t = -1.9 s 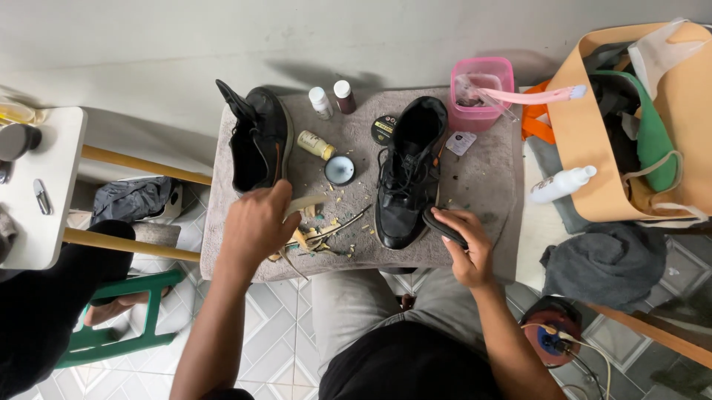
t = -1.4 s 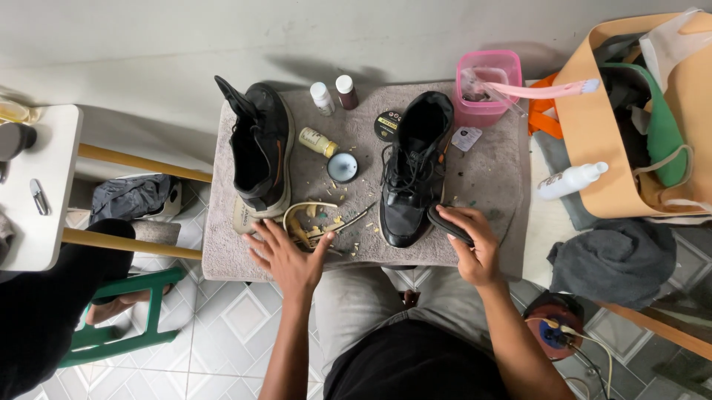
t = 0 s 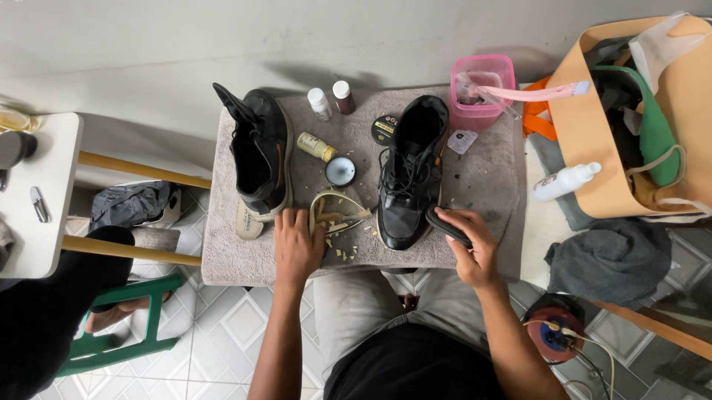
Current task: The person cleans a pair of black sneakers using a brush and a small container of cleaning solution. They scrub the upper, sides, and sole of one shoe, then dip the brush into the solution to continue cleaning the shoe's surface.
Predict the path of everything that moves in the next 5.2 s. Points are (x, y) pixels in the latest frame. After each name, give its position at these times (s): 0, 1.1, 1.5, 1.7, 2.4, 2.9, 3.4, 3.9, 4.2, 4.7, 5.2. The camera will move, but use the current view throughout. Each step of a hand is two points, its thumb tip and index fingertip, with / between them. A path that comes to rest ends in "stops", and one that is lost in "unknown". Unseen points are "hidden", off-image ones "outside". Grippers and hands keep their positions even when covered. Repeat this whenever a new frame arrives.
bunch of beige scrap strips: (334, 216) (340, 217) (339, 230) (345, 225) (344, 224) (345, 224) (265, 247) (242, 314) (266, 326) (278, 323) (293, 343)
left hand: (322, 226)/(309, 219) (338, 228)/(320, 230) (333, 226)/(330, 221) (337, 223)/(321, 224) (366, 259)/(340, 220) (348, 235)/(341, 229) (264, 249)/(266, 234) (263, 352)/(266, 348) (295, 356)/(295, 361) (305, 346)/(294, 353) (313, 318)/(314, 317)

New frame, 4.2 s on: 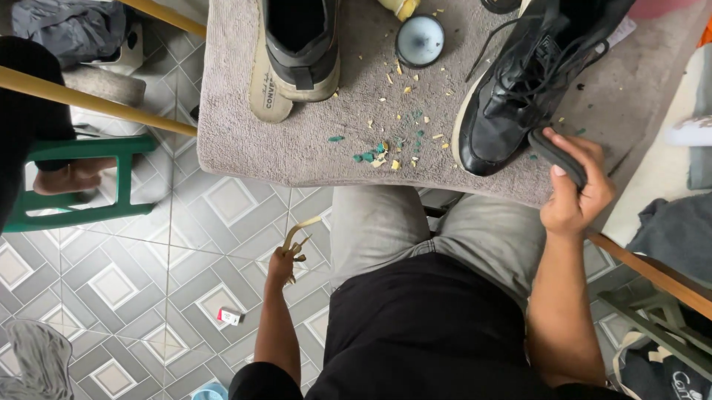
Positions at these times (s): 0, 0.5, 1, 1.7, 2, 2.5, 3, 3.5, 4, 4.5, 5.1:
black oval shoe brush: (558, 157) (559, 159) (561, 160) (569, 163) (570, 164) (571, 165) (572, 163) stops
bunch of beige scrap strips: (296, 242) (307, 237) (438, 347) stops
pile of green and beige crumbs: (380, 153) (380, 153) (380, 153) (369, 153) (369, 154) (368, 155) (385, 149) (402, 142) (393, 152) (412, 142) (406, 150)
left hand: (294, 250)/(292, 253) (302, 239)/(288, 243) (323, 219)/(321, 216) (479, 204)/(460, 114) (448, 205)/(434, 130) (384, 171)/(337, 109) (468, 182)/(418, 116) (435, 145)/(397, 72) (447, 111)/(391, 53) (449, 150)/(433, 96) (430, 160)/(423, 99)
right hand: (557, 166)/(557, 139) (554, 165)/(553, 142) (559, 165)/(556, 143) (567, 168)/(565, 140) (567, 168)/(565, 141) (569, 166)/(567, 142) (567, 169)/(566, 140) (572, 167)/(569, 143) stops

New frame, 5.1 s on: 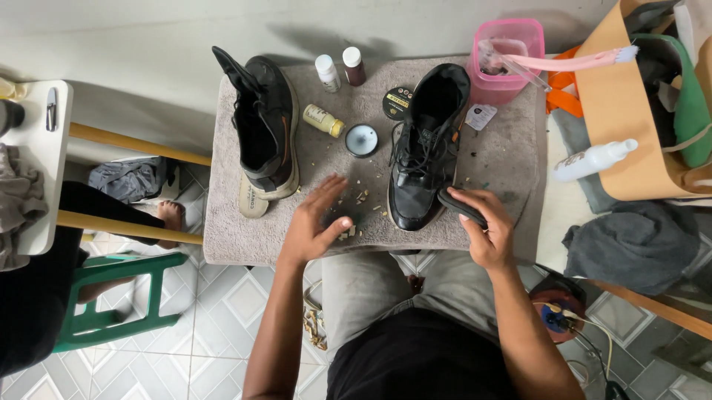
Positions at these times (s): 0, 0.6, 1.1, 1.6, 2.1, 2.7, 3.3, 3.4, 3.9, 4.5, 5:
pile of green and beige crumbs: (353, 222) (354, 217) (356, 215) (361, 205) hidden hidden (350, 221) (348, 224) (350, 215) stops
left hand: (353, 223)/(348, 183) (368, 222)/(363, 185) (385, 222)/(357, 162) (395, 219)/(356, 161) (415, 247)/(392, 176) (397, 239)/(368, 182) (374, 209)/(337, 165) (363, 181)/(319, 148) (381, 224)/(338, 190) (345, 208)/(285, 195) (352, 210)/(293, 190)

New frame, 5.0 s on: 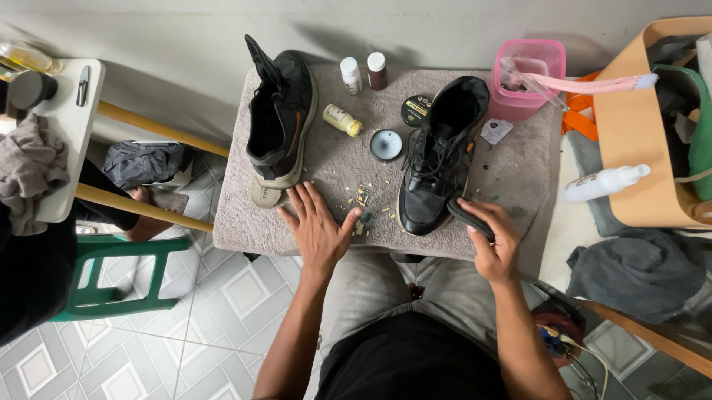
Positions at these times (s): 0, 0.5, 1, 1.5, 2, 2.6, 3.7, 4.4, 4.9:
black oval shoe brush: (472, 219) (471, 219) (479, 211) (455, 215) (421, 242) (462, 200) (448, 232) (465, 212) (499, 229)
left hand: (363, 208)/(308, 185) (366, 218)/(348, 175) (373, 225)/(356, 176) (380, 220)/(348, 182) (362, 181)/(314, 159) (355, 196)/(316, 168) (420, 246)/(403, 182) (424, 266)/(402, 203) (413, 278)/(410, 217)
right hand: (471, 220)/(463, 205) (470, 221)/(464, 205) (479, 214)/(473, 197) (458, 224)/(455, 197) (431, 249)/(411, 230) (466, 212)/(462, 183) (445, 241)/(441, 217) (465, 218)/(465, 193) (500, 232)/(491, 213)

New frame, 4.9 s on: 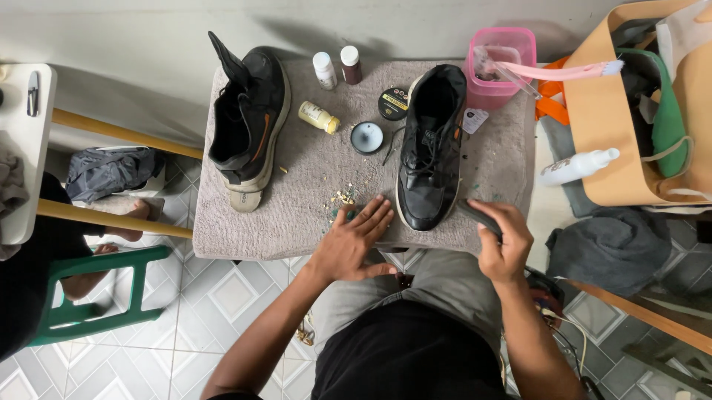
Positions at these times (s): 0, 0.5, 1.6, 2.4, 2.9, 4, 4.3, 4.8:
black oval shoe brush: (481, 218) (491, 211) (494, 199) (477, 203) (482, 199) (465, 211) (481, 183) (475, 187)
pile of green and beige crumbs: (345, 201) (343, 200) (340, 204) (345, 214) (348, 221) (342, 224) stops
left hand: (400, 272)/(393, 212) (385, 269)/(382, 216) (387, 269)/(363, 214) (379, 266)/(354, 208) (369, 274)/(346, 206) (352, 263)/(344, 196) (353, 231)/(323, 178) (333, 219)/(309, 174)
right hand: (482, 221)/(472, 202) (494, 211)/(485, 195) (493, 202)/(489, 185) (481, 211)/(471, 191) (487, 209)/(480, 189) (470, 218)/(458, 197) (481, 192)/(481, 169) (474, 197)/(474, 174)

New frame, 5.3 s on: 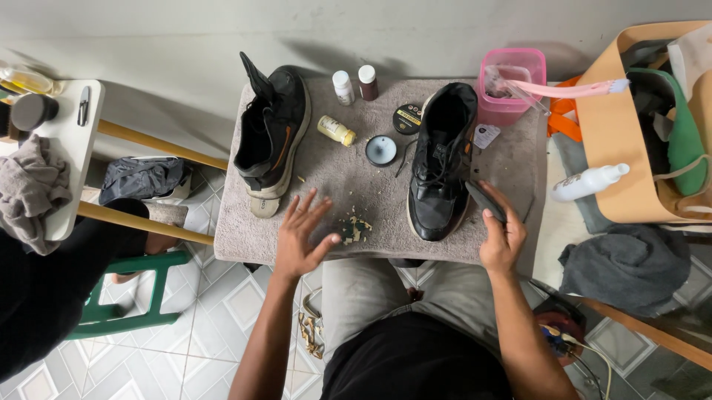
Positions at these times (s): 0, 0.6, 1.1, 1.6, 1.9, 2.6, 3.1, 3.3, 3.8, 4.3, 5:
left hand: (343, 238)/(334, 202) (334, 202)/(310, 177) (346, 190)/(317, 169) (325, 198)/(328, 187) (333, 206)/(320, 184) (369, 224)/(356, 182) (366, 239)/(363, 190) (380, 239)/(368, 194) (416, 227)/(405, 177) (397, 216)/(383, 177) (406, 249)/(395, 190)

